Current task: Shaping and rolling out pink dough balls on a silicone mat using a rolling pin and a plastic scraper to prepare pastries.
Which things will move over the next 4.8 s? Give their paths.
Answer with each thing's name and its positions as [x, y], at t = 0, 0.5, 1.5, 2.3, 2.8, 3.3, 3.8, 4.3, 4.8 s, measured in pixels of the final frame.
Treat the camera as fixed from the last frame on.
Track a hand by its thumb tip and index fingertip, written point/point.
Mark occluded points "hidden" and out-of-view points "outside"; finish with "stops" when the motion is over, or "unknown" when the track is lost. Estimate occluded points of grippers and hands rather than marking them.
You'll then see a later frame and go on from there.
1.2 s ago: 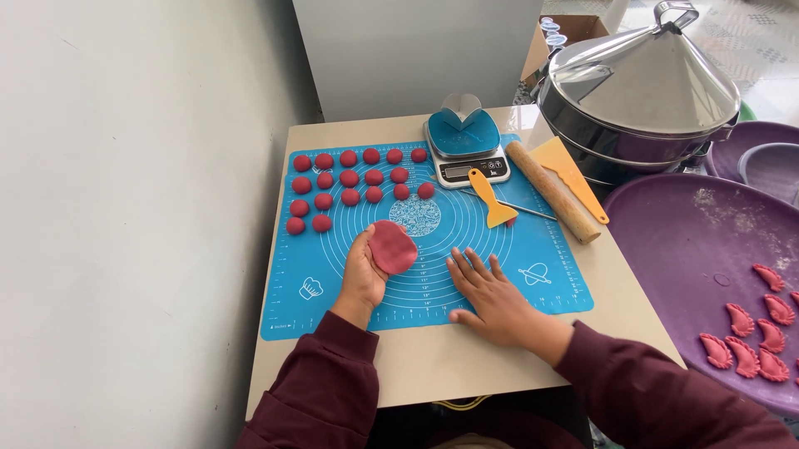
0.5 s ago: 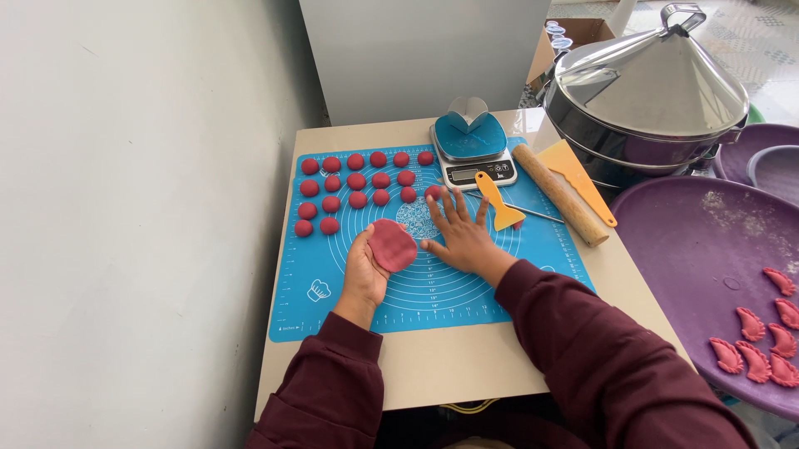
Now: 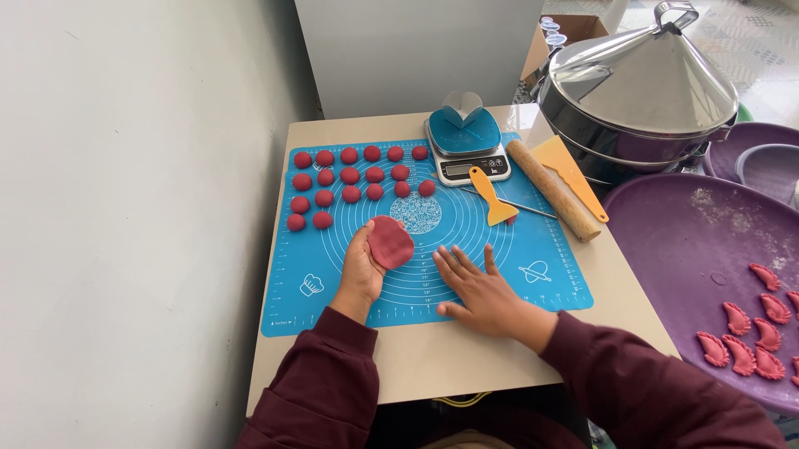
flattened pink dough disc: [390, 242] [385, 239] [413, 246] [419, 250] stops
left hand: [370, 221]/[386, 219] [365, 219]/[381, 216] [393, 227]/[411, 222] [420, 250]/[420, 228] [419, 248]/[419, 226] [419, 247]/[419, 227] [413, 243]/[417, 226] [416, 242]/[419, 226] [425, 249]/[422, 226]
right hand: [430, 311]/[433, 257] [408, 231]/[417, 186] [436, 256]/[433, 247] [433, 251]/[433, 244] [436, 248]/[433, 241] [436, 249]/[435, 242] [433, 252]/[432, 244] stops

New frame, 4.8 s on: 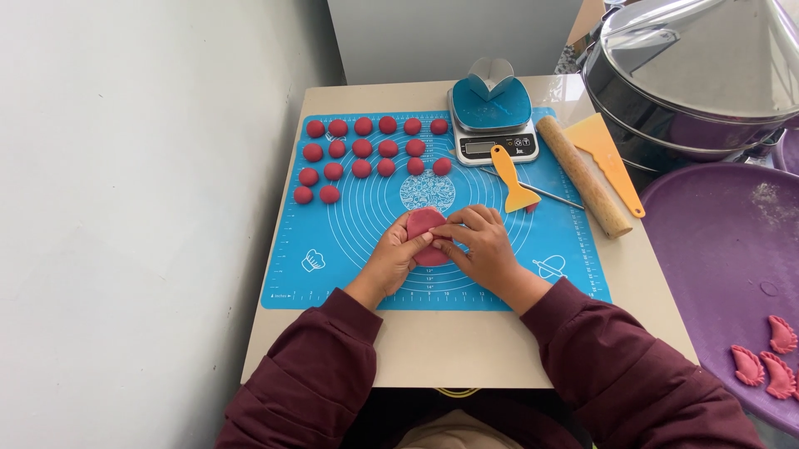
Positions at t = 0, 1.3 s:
left hand: [431, 235]/[430, 209] [449, 248]/[455, 221]

